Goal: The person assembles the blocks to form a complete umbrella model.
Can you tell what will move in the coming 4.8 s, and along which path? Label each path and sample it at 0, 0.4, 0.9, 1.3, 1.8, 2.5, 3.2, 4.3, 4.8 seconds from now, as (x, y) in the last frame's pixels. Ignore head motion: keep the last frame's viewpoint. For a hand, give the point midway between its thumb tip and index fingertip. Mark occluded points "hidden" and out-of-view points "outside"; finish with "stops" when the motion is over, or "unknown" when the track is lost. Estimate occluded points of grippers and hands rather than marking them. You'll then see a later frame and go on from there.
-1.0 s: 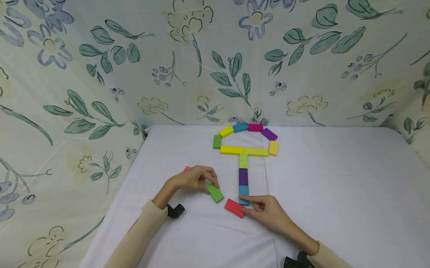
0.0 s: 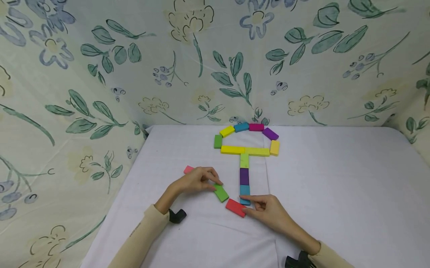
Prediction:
small pink block: (189, 170) (189, 170) (189, 170) (189, 170) (189, 170) (189, 170) (189, 170) (192, 173) (197, 176)
left hand: (222, 188) (223, 190) (223, 190) (223, 191) (223, 191) (223, 192) (196, 166) (195, 174) (202, 177)

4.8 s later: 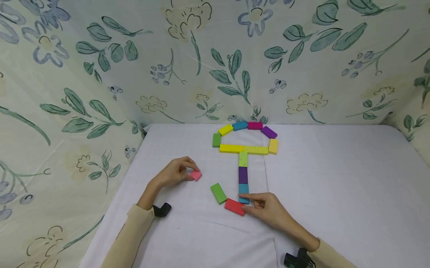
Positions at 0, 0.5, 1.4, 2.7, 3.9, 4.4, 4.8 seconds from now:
small pink block: (196, 175) (203, 178) (209, 179) (210, 183) stops
left hand: (200, 176) (207, 178) (213, 180) (214, 184) stops

